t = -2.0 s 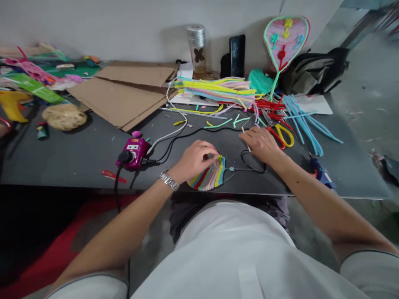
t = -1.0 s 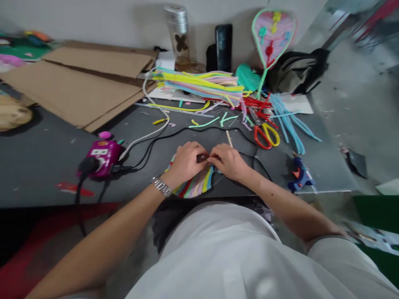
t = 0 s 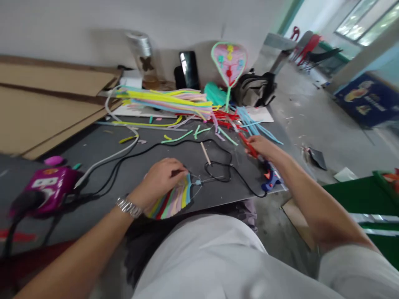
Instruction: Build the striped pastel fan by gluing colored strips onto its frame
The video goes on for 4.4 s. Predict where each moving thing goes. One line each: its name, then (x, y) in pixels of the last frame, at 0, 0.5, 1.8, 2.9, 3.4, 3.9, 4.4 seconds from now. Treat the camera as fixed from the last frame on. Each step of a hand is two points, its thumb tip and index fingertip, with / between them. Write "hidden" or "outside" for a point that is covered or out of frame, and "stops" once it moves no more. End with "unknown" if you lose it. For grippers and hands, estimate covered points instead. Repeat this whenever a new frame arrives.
red and yellow scissors: (248, 145) (221, 181) (219, 179) (219, 179) (215, 177) (216, 179) (223, 174)
left hand: (187, 172)/(187, 175) (184, 170)/(184, 172) (167, 165)/(175, 166) (182, 168)/(182, 172) (182, 167)/(182, 170) (182, 166)/(181, 170) (167, 162)/(167, 163)
right hand: (237, 145)/(239, 145) (228, 186)/(231, 181) (224, 188)/(230, 180) (223, 185)/(231, 180) (218, 183)/(226, 178) (220, 185)/(227, 181) (226, 182)/(234, 177)

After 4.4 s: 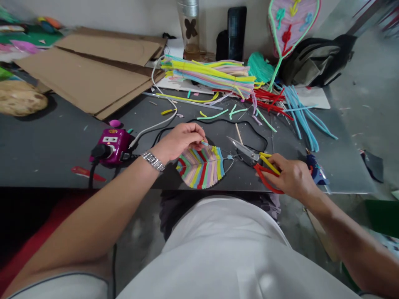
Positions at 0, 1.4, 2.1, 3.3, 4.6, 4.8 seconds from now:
striped pastel fan: (201, 166) (201, 166) (200, 164) (199, 162) (197, 158) (197, 157)
red and yellow scissors: (257, 161) (245, 158) (246, 157) (276, 175) (284, 175) (285, 169)
left hand: (203, 139)/(203, 140) (214, 145)/(211, 148) (210, 138)/(208, 141) (145, 202)/(146, 201) (219, 161)/(221, 147) (219, 162)/(221, 148)
right hand: (260, 171)/(268, 167) (248, 166)/(257, 163) (254, 166)/(259, 160) (277, 187)/(280, 180) (285, 186)/(288, 183) (285, 181)/(290, 178)

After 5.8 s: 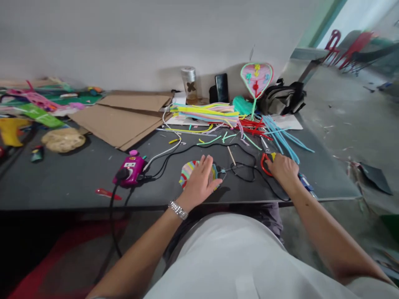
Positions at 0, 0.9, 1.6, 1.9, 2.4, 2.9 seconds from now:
left hand: (218, 180)/(212, 160) (129, 184)/(133, 178) (193, 195)/(197, 192) (198, 188)/(200, 189) stops
right hand: (267, 160)/(275, 162) (218, 187)/(223, 190) (220, 194)/(215, 195) (218, 186)/(208, 186) stops

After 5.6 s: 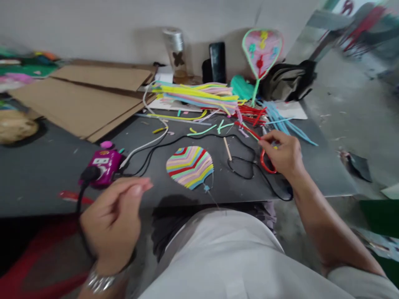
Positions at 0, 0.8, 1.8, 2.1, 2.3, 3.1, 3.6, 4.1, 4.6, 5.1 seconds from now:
red pipe cleaner: (251, 133) (207, 200) (192, 187) (185, 171) (176, 161) (201, 176) (202, 176) (184, 162) (196, 185) (199, 190)
red pipe cleaner: hidden hidden hidden hidden (205, 176) (200, 183) (199, 184) (196, 175) (197, 171) (197, 171)
left hand: (137, 189)/(146, 184) (194, 205)/(198, 202) (179, 197)/(176, 206) (167, 189)/(169, 191) (161, 184)/(163, 181) (186, 190)/(187, 191) (186, 194)/(188, 192) (167, 170)/(170, 169) (183, 188)/(184, 185) (196, 194)/(195, 197)
right hand: (258, 140)/(258, 143) (219, 194)/(216, 199) unknown

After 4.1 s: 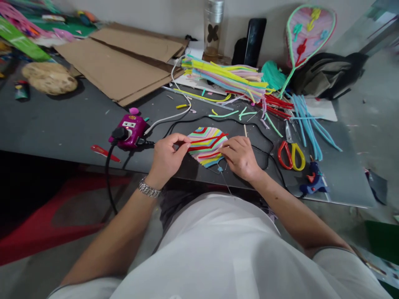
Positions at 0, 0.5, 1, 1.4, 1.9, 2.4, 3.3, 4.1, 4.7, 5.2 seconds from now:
red pipe cleaner: (204, 140) (214, 163) (217, 168) (217, 178) (219, 183) (222, 190) (213, 163) (214, 164) (214, 162) (216, 162)
left hand: (188, 144)/(190, 144) (202, 162)/(203, 160) (213, 171)/(211, 173) (217, 181)/(216, 181) (220, 186)/(218, 186) (221, 189)/(221, 193) (205, 165)/(205, 163) (203, 164)/(205, 165) (203, 163)/(202, 162) (203, 162)/(204, 161)
right hand: (225, 152)/(219, 154) (221, 158)/(216, 162) (218, 171)/(218, 171) (220, 177)/(221, 181) (221, 184)/(225, 186) (222, 186)/(226, 190) (223, 154)/(221, 160) (225, 155)/(224, 158) (225, 153)/(224, 156) (231, 152)/(226, 153)

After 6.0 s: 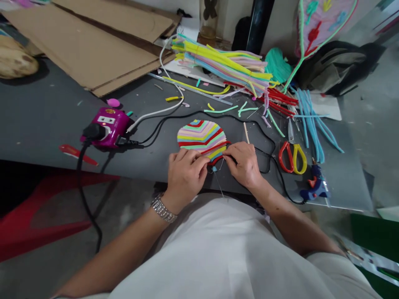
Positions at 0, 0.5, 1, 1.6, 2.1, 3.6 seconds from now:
red pipe cleaner: (216, 160) (216, 158) (216, 155) (205, 163) (206, 161) (213, 156)
left hand: (203, 162)/(207, 163) (205, 160)/(207, 164) (207, 160)/(208, 164) (188, 160)/(193, 158) (193, 158)/(196, 157) (207, 154)/(207, 157)
right hand: (225, 154)/(223, 157) (227, 154)/(224, 156) (233, 156)/(223, 154) (222, 162)/(213, 164) (220, 162)/(213, 162) (220, 152)/(218, 155)

